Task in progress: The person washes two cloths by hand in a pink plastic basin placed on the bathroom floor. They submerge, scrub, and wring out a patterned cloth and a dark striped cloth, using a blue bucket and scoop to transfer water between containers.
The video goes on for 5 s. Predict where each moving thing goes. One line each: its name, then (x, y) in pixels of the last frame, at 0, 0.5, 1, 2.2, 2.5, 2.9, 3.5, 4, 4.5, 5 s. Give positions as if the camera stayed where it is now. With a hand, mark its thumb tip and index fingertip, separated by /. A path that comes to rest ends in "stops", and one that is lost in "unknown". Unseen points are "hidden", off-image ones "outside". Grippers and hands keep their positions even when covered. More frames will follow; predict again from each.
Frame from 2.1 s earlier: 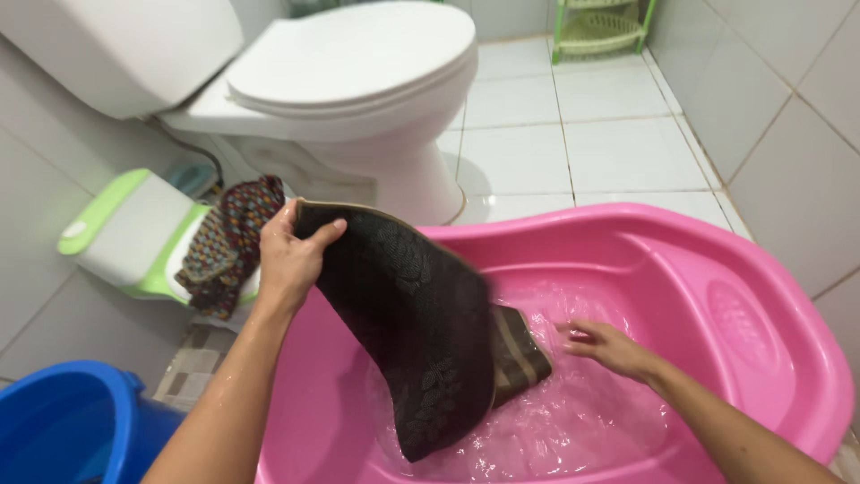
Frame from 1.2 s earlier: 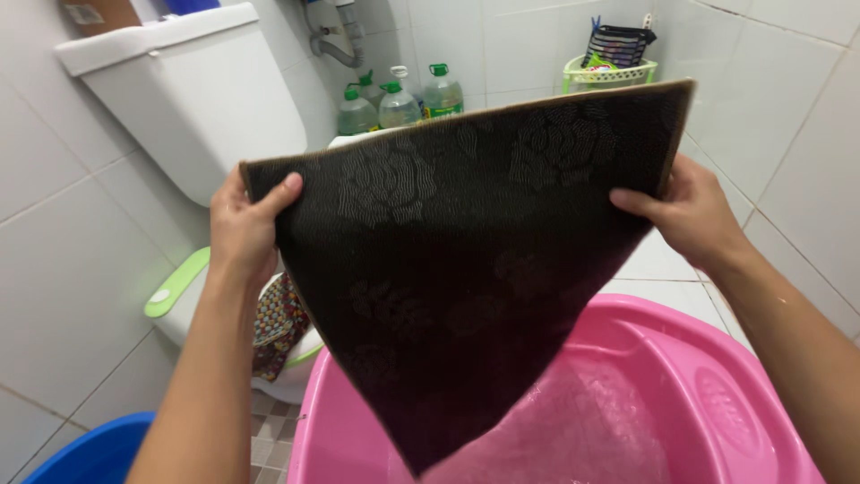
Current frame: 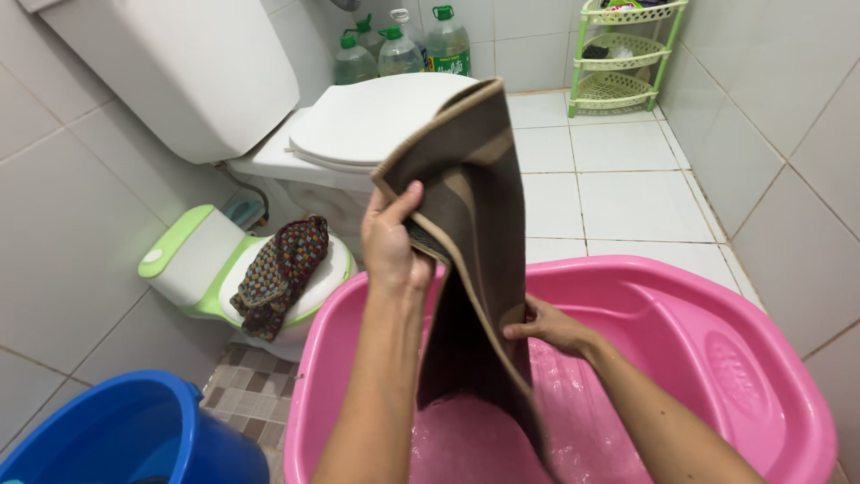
dark brown striped cloth: (470, 255) (479, 317) (480, 373) (536, 355) (514, 319) (520, 310) (525, 317) (523, 325) (518, 320) (519, 330)
left hand: (416, 185)/(407, 162) (359, 320)/(355, 311) (412, 329)/(448, 333) (514, 309)/(543, 310) (468, 287)/(455, 304) (482, 265)/(497, 254) (517, 267)/(501, 273) (492, 263)/(517, 283) (527, 301)/(509, 272) (523, 311)/(527, 287)
right hand: (502, 334)/(501, 293) (559, 272)/(563, 265) (545, 305)/(539, 313) (556, 310)/(518, 313) (569, 267)/(534, 280) (567, 243)/(512, 243) (562, 232)/(525, 250) (570, 246)/(528, 258) (583, 227)/(523, 245) (565, 228)/(522, 236)

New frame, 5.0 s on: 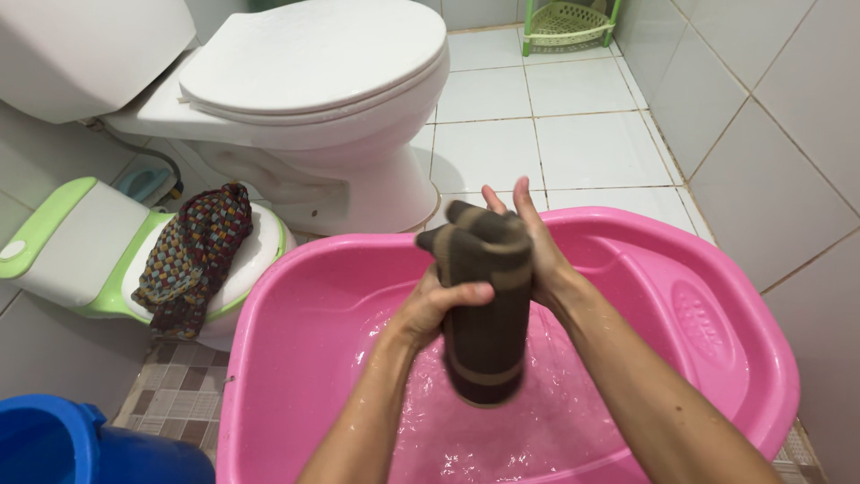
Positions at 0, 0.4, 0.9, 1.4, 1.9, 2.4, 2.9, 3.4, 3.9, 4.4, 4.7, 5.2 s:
dark brown striped cloth: (484, 302) (415, 247) (465, 220) (501, 269) (497, 283) (366, 268) (150, 253) (137, 257) stops
pink plastic basin: (508, 360) (508, 360) (508, 360) (508, 360) (508, 360) (508, 360) (508, 360) (508, 360) (454, 335) (455, 297) (404, 8) hidden
left hand: (485, 286)/(491, 253) (395, 214)/(384, 202) (448, 218)/(450, 186) (491, 279)/(498, 238) (484, 304)/(491, 261) (342, 224)/(329, 220) (163, 206)/(77, 170) (222, 292)/(206, 274) (241, 435)/(213, 406) (232, 308)/(213, 293) (128, 345)/(104, 323) unknown
right hand: (532, 182)/(483, 193) (523, 255)/(452, 274) (527, 238)/(493, 256) (481, 287)/(470, 311) (492, 301)/(495, 330) (446, 267)/(446, 268) (350, 276)/(349, 255) (395, 290)/(401, 269) (726, 406)/(749, 376) (778, 459)/(782, 416) outside/(766, 472) outside

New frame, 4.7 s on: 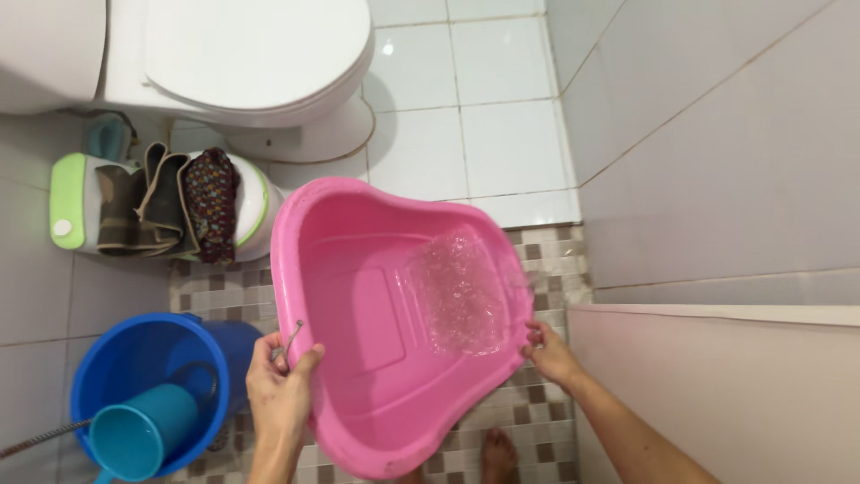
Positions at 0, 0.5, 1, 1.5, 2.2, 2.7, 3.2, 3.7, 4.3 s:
pink plastic basin: (396, 320) (374, 352) (260, 400) (299, 381) (346, 329) (416, 268) (409, 287) (404, 301) (404, 301)
light blue water scoop: (141, 433) (141, 433) (141, 433) (141, 433) (141, 433) (141, 433) (141, 433) (162, 465) (193, 404)
left hand: (318, 345)/(299, 336) (306, 373)/(280, 348) (281, 425)/(256, 386) (366, 423)/(355, 369) (376, 405)/(399, 358) (191, 435)/(176, 397) (136, 482)/(111, 474) outside (195, 432)/(179, 440)
right hand: (522, 345)/(526, 321) (559, 349)/(564, 322) (486, 359)/(486, 329) (468, 385)/(467, 351) (439, 374)/(453, 314) (479, 249)/(522, 249) unknown

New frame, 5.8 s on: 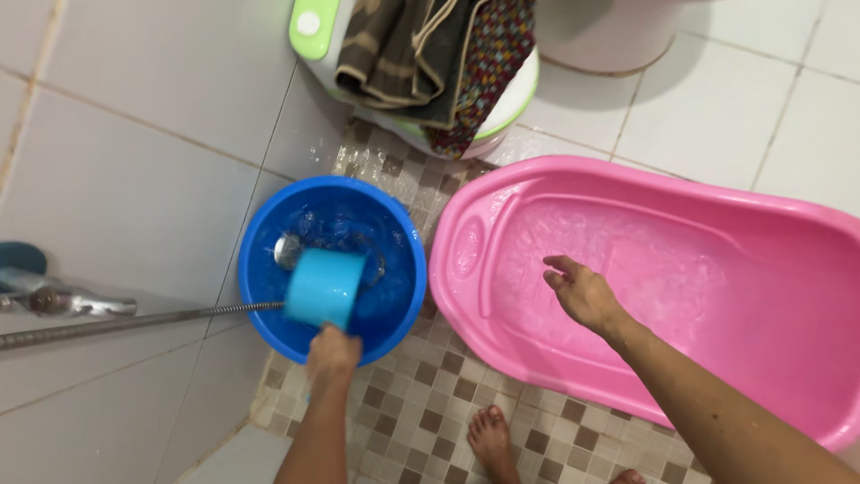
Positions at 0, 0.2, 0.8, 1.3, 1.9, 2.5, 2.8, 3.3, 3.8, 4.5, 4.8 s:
dark brown striped cloth: (403, 56) (403, 56) (403, 56) (403, 56) (403, 56) (403, 56) (403, 56) (403, 56) (411, 17) (579, 163) (646, 287)
multicolored checkered cloth: (486, 70) (486, 70) (486, 70) (486, 70) (486, 70) (486, 70) (486, 70) (486, 70) (486, 70) (532, 106) (523, 123)
light blue water scoop: (325, 288) (368, 274) (514, 239) (483, 197) (357, 263) (474, 256) (565, 243) (324, 247) (321, 224) stops
left hand: (350, 330)/(335, 329) (370, 321)/(366, 331) (500, 335)/(491, 326) (499, 307)/(477, 282) (370, 313)/(367, 312) (524, 375)/(507, 357) (582, 372)/(579, 353) (366, 263)/(323, 247) (470, 54)/(413, 6) (648, 193)/(654, 185) (617, 271)/(610, 242)
right hand: (550, 273)/(549, 260) (540, 280)/(543, 264) (597, 289)/(592, 288) (650, 274)/(635, 266) (634, 298)/(634, 279) (613, 300)/(609, 276) (651, 290)/(645, 269) (692, 230)/(684, 214) (644, 174)/(641, 159) (687, 185)/(651, 194) (726, 275)/(711, 272)

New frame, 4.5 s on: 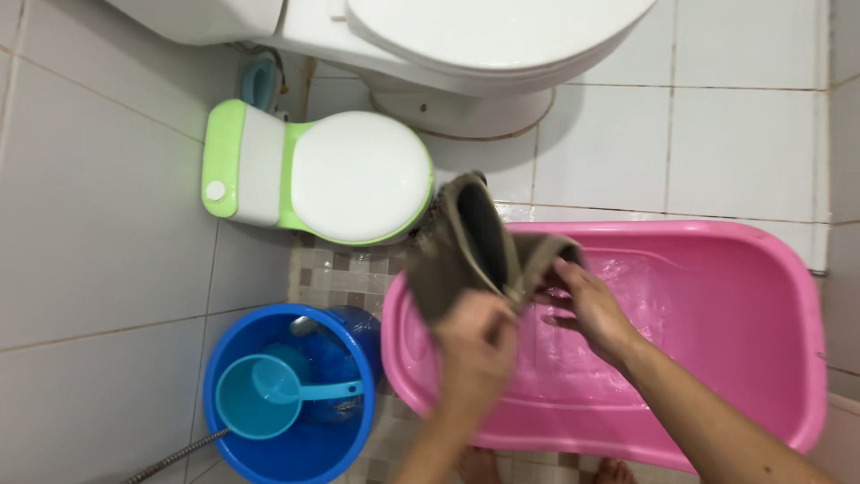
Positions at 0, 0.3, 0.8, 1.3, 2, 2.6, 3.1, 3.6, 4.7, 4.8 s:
dark brown striped cloth: (477, 262) (597, 341) (603, 338) (603, 338) (603, 338) (602, 324) (623, 363) stops
multicolored checkered cloth: (437, 208) (453, 204) (453, 204) (464, 205) (463, 204) (537, 322) (515, 311) (521, 288) (539, 308) (536, 313)
pink plastic basin: (605, 336) (605, 336) (605, 336) (605, 336) (590, 329) (569, 313) stops
left hand: (499, 317)/(502, 310) (534, 358)/(524, 329) (480, 270)/(475, 259) (484, 232)/(473, 233) (474, 211)/(469, 220) (541, 378)/(542, 378) (530, 321)/(512, 300) (523, 293)/(513, 276) (532, 308)/(524, 282) (529, 319)/(531, 293)
right hand: (565, 268)/(546, 275) (646, 327)/(639, 320) (630, 327)/(629, 312) (615, 312)/(612, 300) (612, 279)/(609, 253) (617, 307)/(623, 274) (545, 304)/(543, 278) (540, 268)/(550, 258) (558, 267)/(555, 267) (555, 268)/(556, 268)

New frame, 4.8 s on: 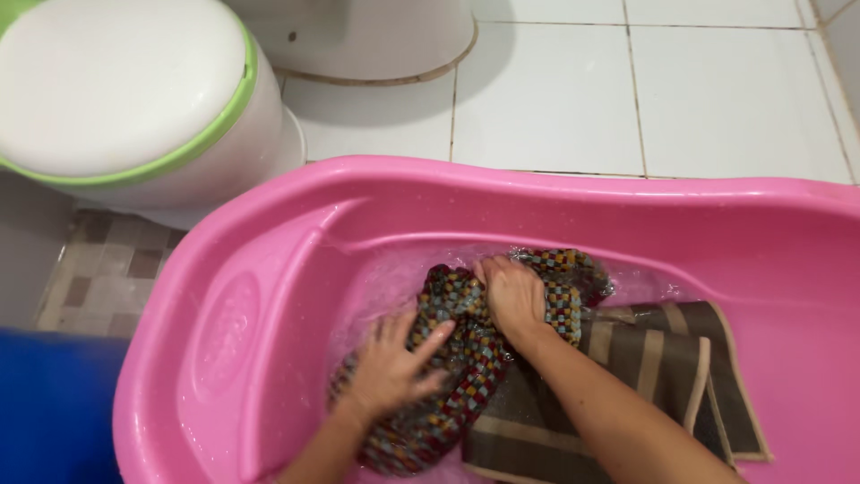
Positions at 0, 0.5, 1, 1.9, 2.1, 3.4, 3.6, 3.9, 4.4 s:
dark brown striped cloth: (625, 390) (625, 390) (625, 390) (625, 390) (625, 390) (605, 369) (599, 327) (621, 321) (618, 316)
multicolored checkered cloth: (457, 352) (456, 348) (418, 357) (409, 371) (412, 355) (411, 325) stops
left hand: (444, 364)/(442, 311) (439, 376)/(403, 377) (395, 334)/(387, 267) (403, 310)/(395, 309) (422, 298)/(404, 282) (542, 368)/(553, 329) (516, 295)/(530, 283) (527, 320)/(526, 273) (471, 337)/(484, 302)
right hand: (483, 270)/(488, 274) (470, 300)/(469, 276) (447, 364)/(439, 324) (442, 295)/(451, 272) (435, 260)/(453, 251) (559, 329)/(580, 311) (553, 292)/(572, 275) (551, 328)/(542, 286) (546, 348)/(537, 299)

